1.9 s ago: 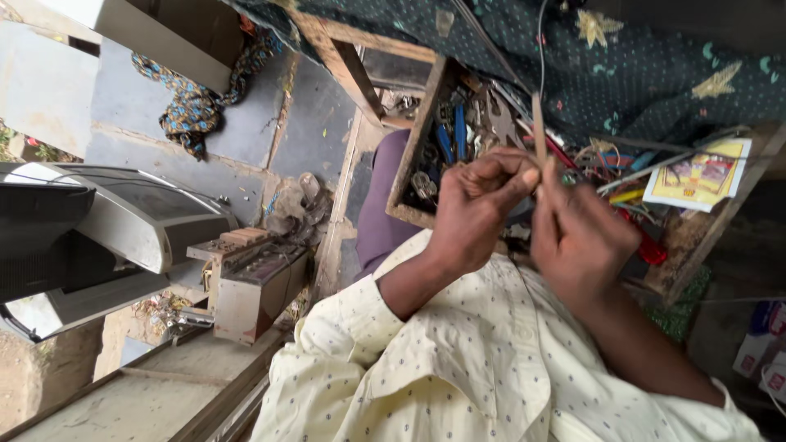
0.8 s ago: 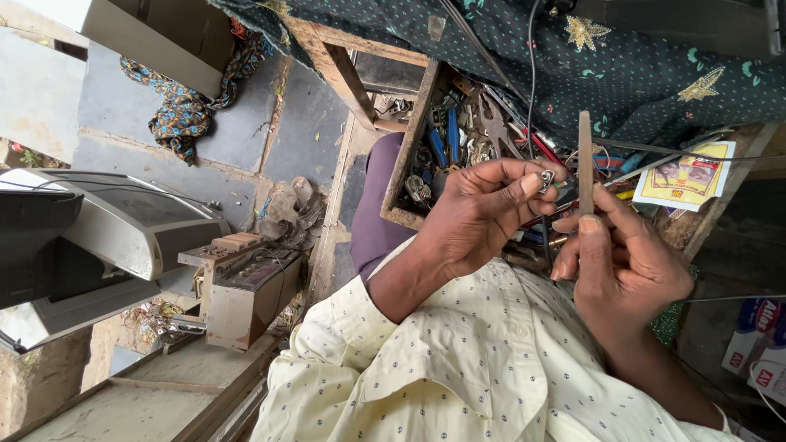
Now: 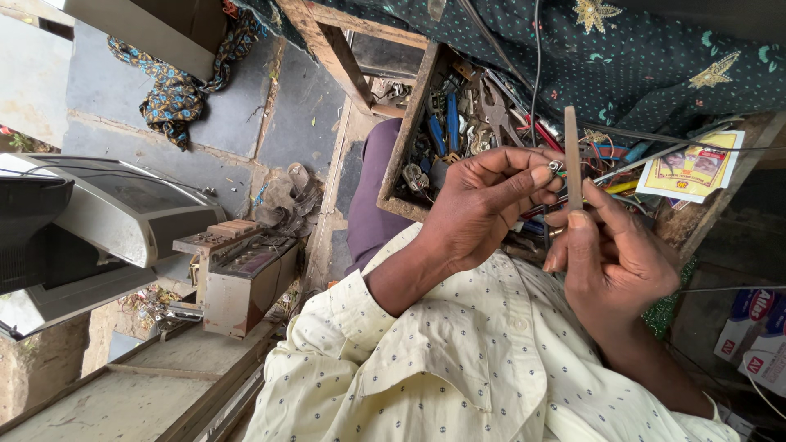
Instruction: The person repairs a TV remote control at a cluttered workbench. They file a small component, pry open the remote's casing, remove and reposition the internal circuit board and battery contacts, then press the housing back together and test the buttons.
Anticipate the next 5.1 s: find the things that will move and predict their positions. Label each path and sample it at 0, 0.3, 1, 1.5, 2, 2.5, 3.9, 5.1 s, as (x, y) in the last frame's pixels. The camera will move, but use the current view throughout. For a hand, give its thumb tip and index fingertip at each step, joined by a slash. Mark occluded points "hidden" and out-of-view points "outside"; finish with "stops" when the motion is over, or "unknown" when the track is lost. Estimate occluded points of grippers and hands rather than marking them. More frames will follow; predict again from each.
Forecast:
flat metal file: (572, 163) (560, 180) (543, 184) (541, 180) (515, 182) (509, 192) (482, 209) (484, 206)
small metal battery spring contact: (554, 167) (548, 183) (536, 190) (518, 184) (504, 184) (503, 195) hidden hidden
left hand: (538, 174)/(554, 163) (533, 187)/(543, 183) (524, 193)/(529, 192) (505, 191)/(505, 174) (491, 191)/(498, 181) (494, 200)/(500, 190) (472, 216)/(470, 204) (467, 218)/(469, 204)
right hand: (584, 214)/(587, 183) (569, 223)/(574, 195) (553, 222)/(556, 197) (550, 220)/(557, 194) (527, 224)/(532, 197) (522, 230)/(521, 207) (488, 239)/(489, 222) (493, 246)/(497, 227)

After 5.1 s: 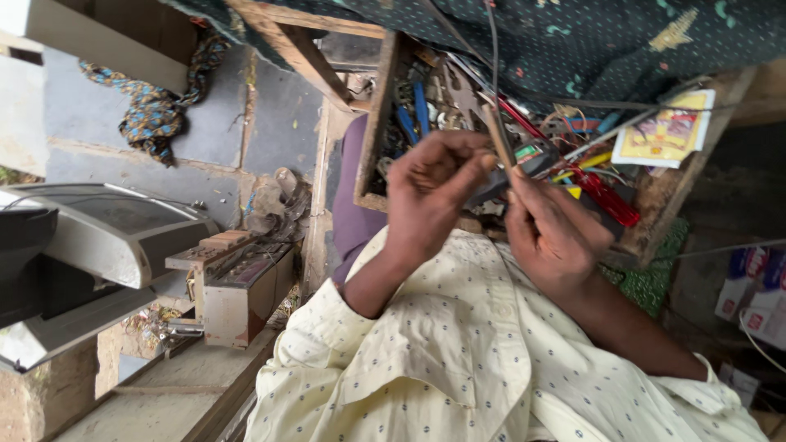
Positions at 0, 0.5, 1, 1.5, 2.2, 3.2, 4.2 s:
flat metal file: (502, 145) (604, 137) (586, 174) hidden hidden hidden hidden
small metal battery spring contact: hidden (456, 142) (473, 176) (530, 214) (640, 203) (717, 193) (672, 158)
black remote back casing: hidden hidden hidden outside outside (660, 54) (685, 89)
left hand: (483, 163)/(484, 146) (449, 155)/(448, 140) (461, 189)/(461, 177) (524, 222)/(523, 215) outside/(723, 0) (629, 193)/(638, 139) (629, 221)/(642, 161)
right hand: (518, 193)/(522, 166) (616, 178)/(624, 154) (601, 198)/(610, 182) (536, 230)/(541, 209) (641, 216)/(643, 198) (718, 199)/(723, 184) (682, 161)/(703, 149)

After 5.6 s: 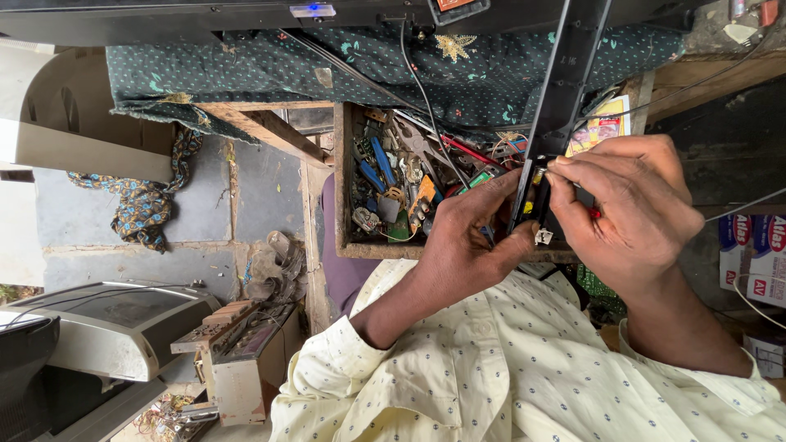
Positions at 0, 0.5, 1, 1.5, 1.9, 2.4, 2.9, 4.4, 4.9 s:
small metal battery spring contact: (549, 165) (554, 166) (560, 166) (552, 171) (550, 176) (547, 188) (564, 202) (559, 203) hidden
black remote back casing: (560, 98) (567, 101) (577, 100) (573, 104) (578, 105) (579, 111) (602, 117) (605, 115) (590, 112)
left hand: (531, 229)/(532, 167) (532, 232)/(531, 167) (534, 230)/(534, 169) (533, 228)/(534, 162) (533, 238)/(537, 144) (547, 203)/(543, 148) (552, 212)/(552, 159) (556, 217)/(554, 165) (542, 201)/(546, 166)
right hand: (559, 170)/(566, 160) (559, 170)/(571, 163) (568, 170)/(576, 160) (560, 169)/(570, 162) (562, 172)/(569, 170) (553, 181)/(572, 180) (572, 207)/(600, 241) (573, 210)/(589, 239) (561, 207)/(580, 237)

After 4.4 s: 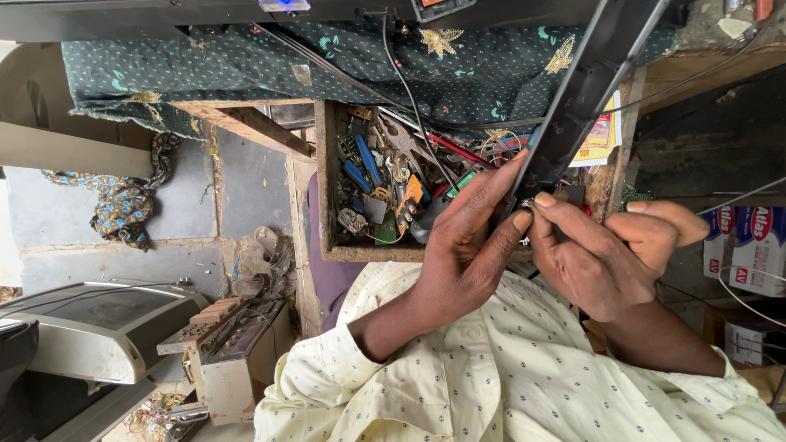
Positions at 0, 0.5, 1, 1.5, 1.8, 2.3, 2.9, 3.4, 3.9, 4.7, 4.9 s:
black remote back casing: (577, 104) (561, 101) (538, 104) (550, 117) (505, 128) (371, 202) (364, 208) (307, 128) (333, 127) (346, 121) (348, 116)
orange remote circuit board: outside outside outside outside outside outside outside (419, 104) (414, 147) (432, 141) (436, 141)
black remote front casing with buttons: (442, 11) (442, 11) (442, 11) (442, 11) (442, 11) (442, 11) outside (420, 110) (406, 154) (416, 162) (420, 162)
left hand: (525, 220)/(522, 162) (511, 202)/(513, 163) (507, 192)/(513, 154) (504, 200)/(516, 168) (460, 218)/(481, 180) (377, 249)/(375, 214) (385, 243)/(387, 217) (411, 177)/(369, 152) (416, 168)/(387, 144) (420, 154)/(399, 123) (421, 151)/(403, 122)
right hand: (545, 211)/(561, 245) (532, 208)/(552, 242) (543, 202)/(579, 170) (538, 192)/(551, 179) (528, 205)/(527, 175) (542, 83)/(527, 68) outside (532, 205)/(506, 207) (495, 234)/(487, 222) (526, 212)/(531, 206) (530, 216)/(538, 206)

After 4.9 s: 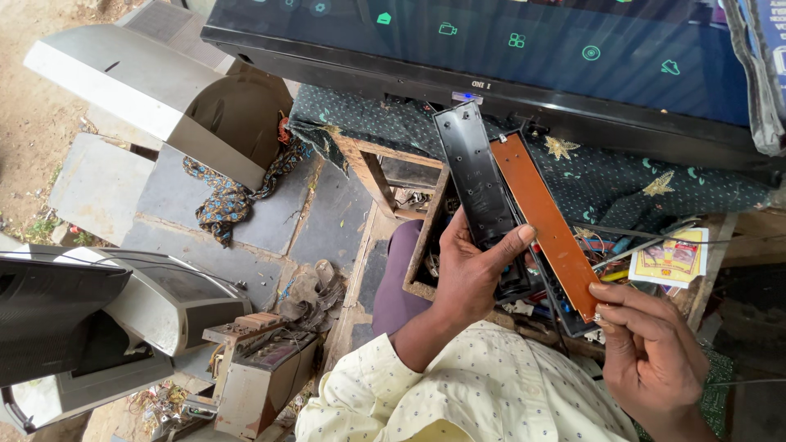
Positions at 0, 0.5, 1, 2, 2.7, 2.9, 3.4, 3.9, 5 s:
black remote back casing: (480, 192) (470, 191) (462, 196) (488, 206) (508, 210) (495, 200) (514, 211) (517, 218) (531, 218)
orange remote circuit board: (547, 226) (528, 225) (526, 229) (555, 263) (583, 260) (567, 265) (564, 282) (567, 292) (585, 298)
black remote front casing with buttons: (542, 233) (525, 232) (520, 237) (537, 262) (554, 260) (543, 257) (540, 277) (547, 285) (559, 290)
left hand: (528, 231)/(518, 208) (516, 229)/(517, 197) (510, 237)/(506, 202) (537, 275)/(540, 256) (545, 263)/(540, 239) (534, 245)/(535, 231) (537, 259)/(543, 249) (539, 262)/(545, 260) (547, 267)/(550, 274)
right hand: (603, 313)/(613, 305) (575, 315)/(592, 311) (605, 313)/(609, 308) (595, 314)/(595, 295) (632, 305)/(607, 290) (608, 313)/(591, 295) (571, 300)/(571, 271) (562, 274)/(568, 259) (575, 287)/(575, 259)

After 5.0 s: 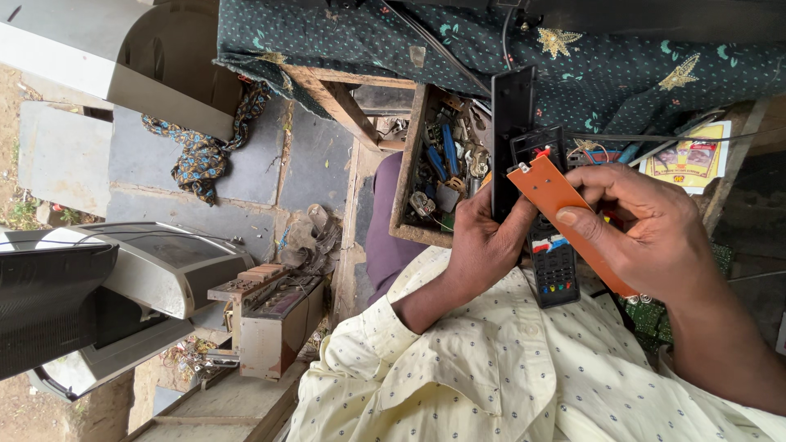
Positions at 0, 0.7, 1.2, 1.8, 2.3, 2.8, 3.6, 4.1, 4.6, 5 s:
black remote back casing: (512, 141) (518, 144) (523, 144) (516, 141) (515, 146) (511, 148) (601, 4) hidden hidden hidden
orange remote circuit board: (575, 227) (585, 228) (577, 217) (571, 218) (554, 221) (583, 220) (682, 233) (709, 227) (716, 246) (660, 228)
black remote front casing with buttons: (547, 221) (551, 225) (550, 226) (543, 224) (529, 220) (546, 210) (648, 199) (649, 184) (671, 203) (626, 205)
left hand: (532, 196)/(537, 203) (536, 196)/(543, 199) (537, 199)/(541, 205) (536, 197)/(533, 192) (528, 195)/(525, 168) (527, 198)/(527, 182) outside unknown
right hand: (564, 214)/(564, 184) (575, 223)/(571, 191) (566, 212)/(571, 191) (561, 200)/(572, 167) (551, 205)/(573, 162) (582, 196)/(586, 152) (712, 225)/(709, 179) (772, 213)/(767, 201) (765, 239)/(720, 218) (664, 221)/(681, 190)

